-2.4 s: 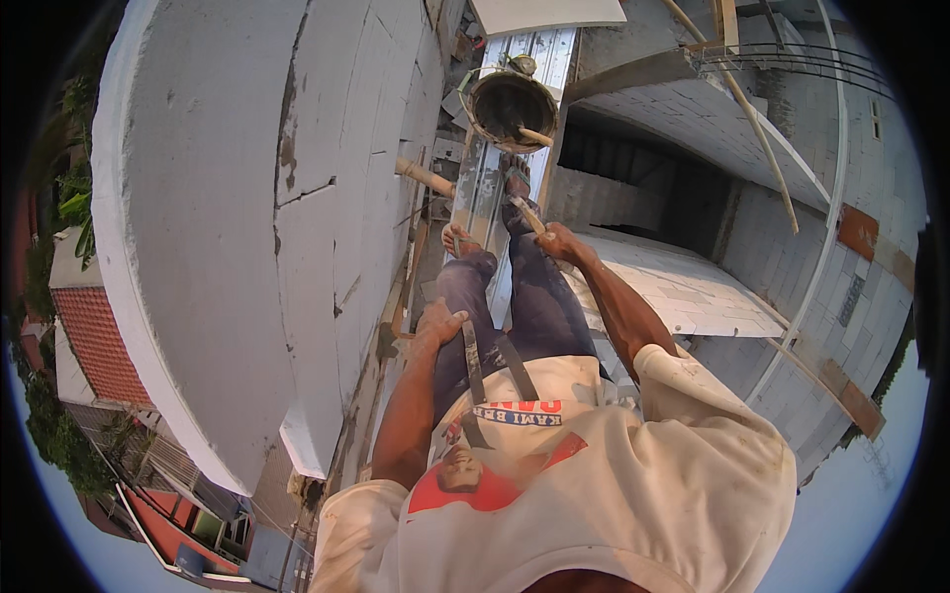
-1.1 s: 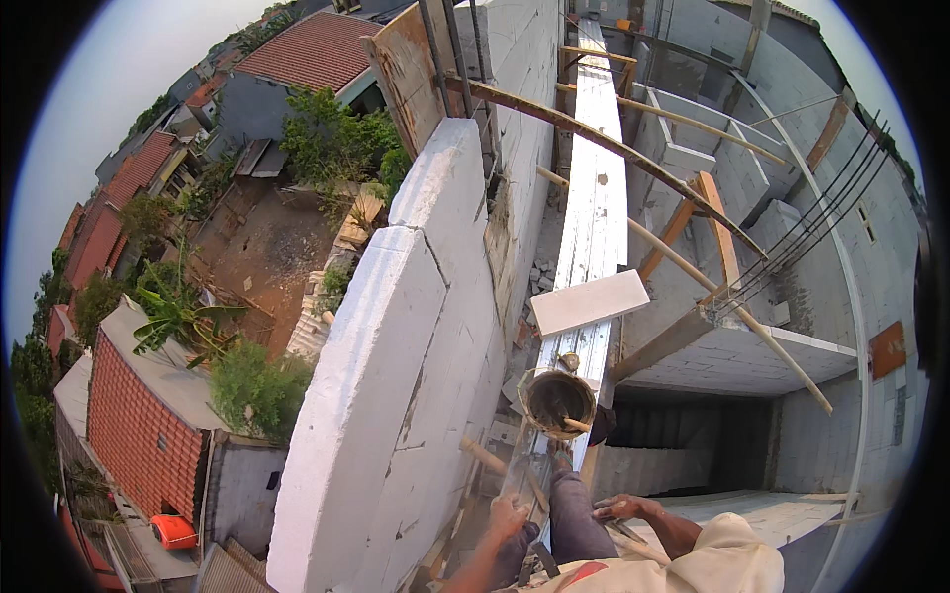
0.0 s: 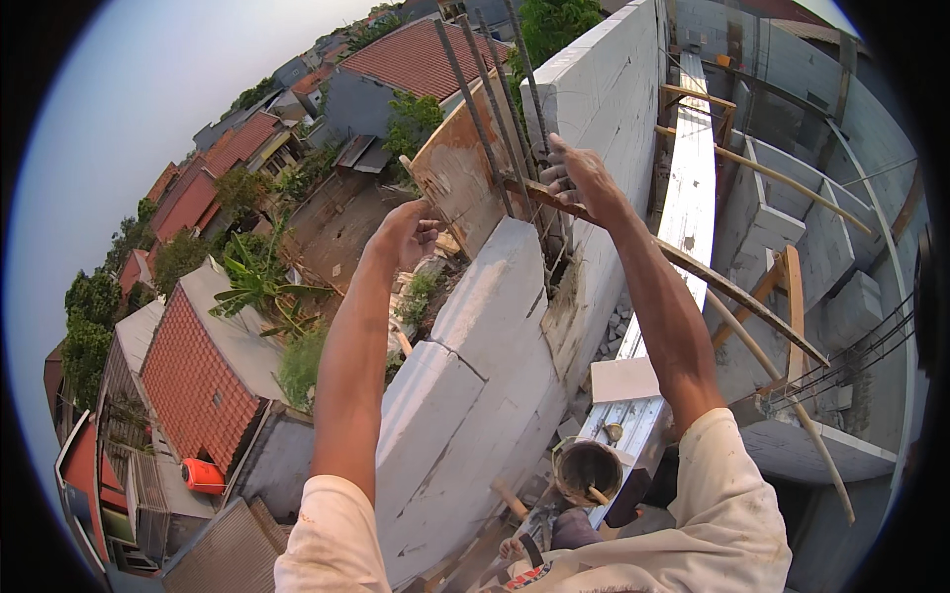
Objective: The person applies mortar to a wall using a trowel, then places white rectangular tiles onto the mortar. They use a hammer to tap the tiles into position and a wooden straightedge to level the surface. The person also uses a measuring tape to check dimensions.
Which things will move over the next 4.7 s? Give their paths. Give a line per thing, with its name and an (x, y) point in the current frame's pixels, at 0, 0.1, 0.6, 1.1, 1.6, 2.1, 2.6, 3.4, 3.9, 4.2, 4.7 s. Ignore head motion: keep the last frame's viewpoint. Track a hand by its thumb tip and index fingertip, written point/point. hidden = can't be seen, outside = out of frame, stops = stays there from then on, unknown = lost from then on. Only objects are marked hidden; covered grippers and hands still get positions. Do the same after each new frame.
thin white guide string: hidden hidden (465, 197) (457, 201) (470, 181) (492, 165) (482, 165) (478, 164) hidden hidden hidden
left hand: (431, 201)/(437, 214) (430, 201)/(434, 209) (434, 203)/(437, 210) (425, 203)/(429, 207) (398, 181)/(414, 191) (432, 164)/(440, 167) (431, 159)/(439, 162) (440, 137)/(450, 143) (439, 130)/(448, 133) (419, 133)/(421, 133) (382, 85)/(385, 86)
right hand: (555, 143)/(551, 161) (537, 134)/(532, 154) (518, 164)/(515, 176) (490, 174)/(484, 183) (527, 138)/(522, 164) (543, 103)/(543, 129) (541, 105)/(532, 111) (537, 107)/(524, 113) (531, 68)/(517, 76) (524, 57)/(512, 62) (538, 30)/(529, 41)

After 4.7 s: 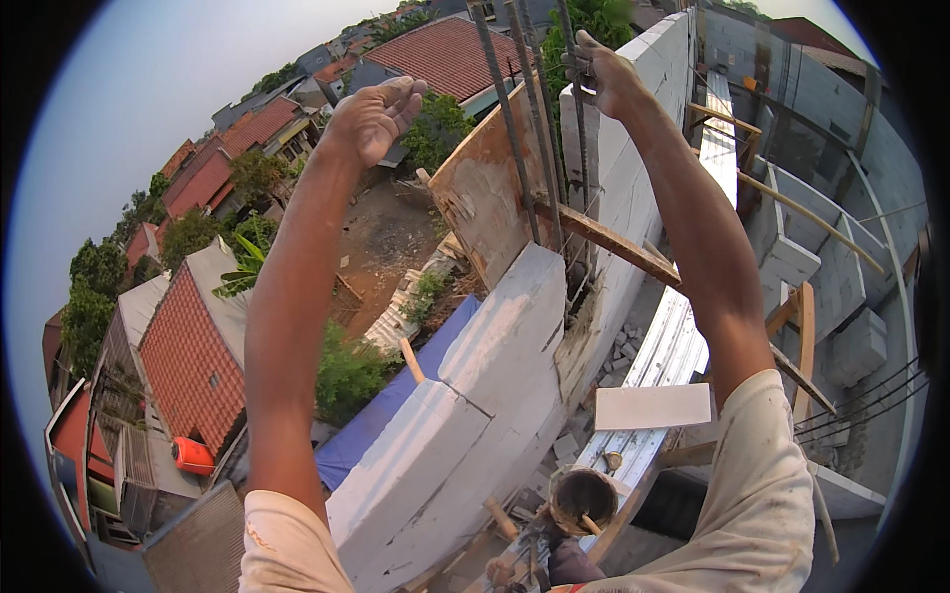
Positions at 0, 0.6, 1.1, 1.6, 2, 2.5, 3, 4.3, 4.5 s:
left hand: (404, 81)/(408, 83) (497, 90)/(476, 84) (560, 122)/(516, 95) (553, 131)/(509, 105) (545, 152)/(521, 104) (529, 180)/(485, 146) (431, 191)/(419, 160) outside/(456, 579) outside/(467, 568)
right hand: (585, 35)/(573, 47) (601, 2)/(593, 7) outside (437, 35)/(435, 36) (441, 113)/(424, 92) (524, 99)/(476, 32) (604, 441)/(614, 415) outside outside

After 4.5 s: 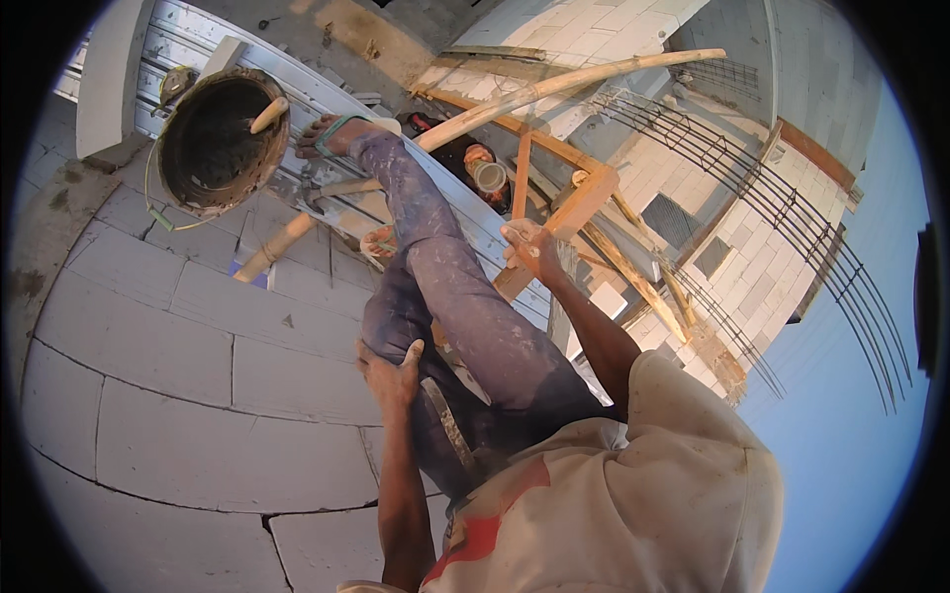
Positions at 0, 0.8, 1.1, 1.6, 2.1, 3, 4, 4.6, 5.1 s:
black mortar bucket: (223, 141) (223, 141) (223, 141) (223, 141) (223, 141) (223, 141) (224, 142) (235, 122) (247, 116)
wooden-handled trowel: (258, 123) (258, 123) (258, 123) (258, 123) (258, 123) (258, 123) (258, 123) (239, 73) (233, 129)
clear plastic cup: (488, 176) (493, 173) (491, 161) (339, 107) (268, 96) (220, 64) (143, 54) stops
left hand: (418, 346)/(355, 343) (418, 348)/(359, 343) (427, 336)/(372, 338) (446, 318)/(399, 332) (471, 299)/(426, 321) (369, 275)/(342, 287) (186, 226)/(198, 198) (178, 199)/(190, 182) (185, 176)/(191, 167)
right hand: (495, 236)/(509, 226) (489, 186)/(506, 161) (500, 178)/(495, 137) (363, 125)/(288, 106) (270, 119)/(225, 103) (209, 83)/(166, 59) (144, 79)/(138, 54) (263, 64)/(265, 55) (266, 103)/(256, 102)

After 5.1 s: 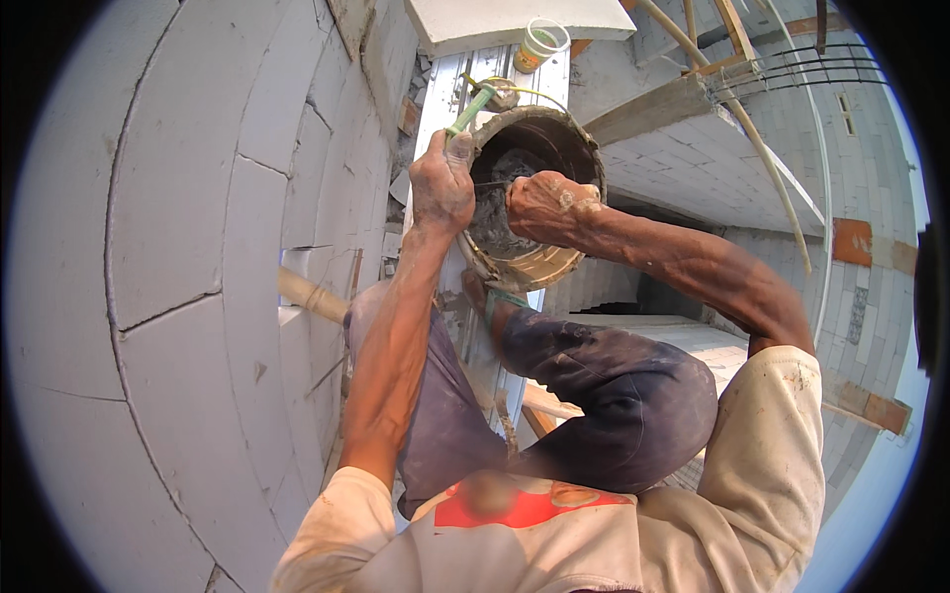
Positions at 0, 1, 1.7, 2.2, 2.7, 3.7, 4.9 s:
black mortar bucket: (527, 197) (524, 201) (509, 195) (496, 200) (489, 181) stops
wooden-handled trowel: (511, 187) (570, 225) (506, 249) (496, 248) (496, 248) hidden hidden
yellow tape measure: (499, 93) (499, 93) (499, 93) (499, 97) (556, 62) hidden hidden
left hand: (465, 135)/(458, 143) (448, 135)/(448, 148) (410, 145)/(416, 160) (385, 163)/(399, 181) (418, 207)/(378, 210) unknown
right hand: (542, 214)/(539, 202) (570, 225)/(581, 219) (500, 220)/(512, 248) (494, 115)/(503, 79) (543, 85)/(565, 54) unknown

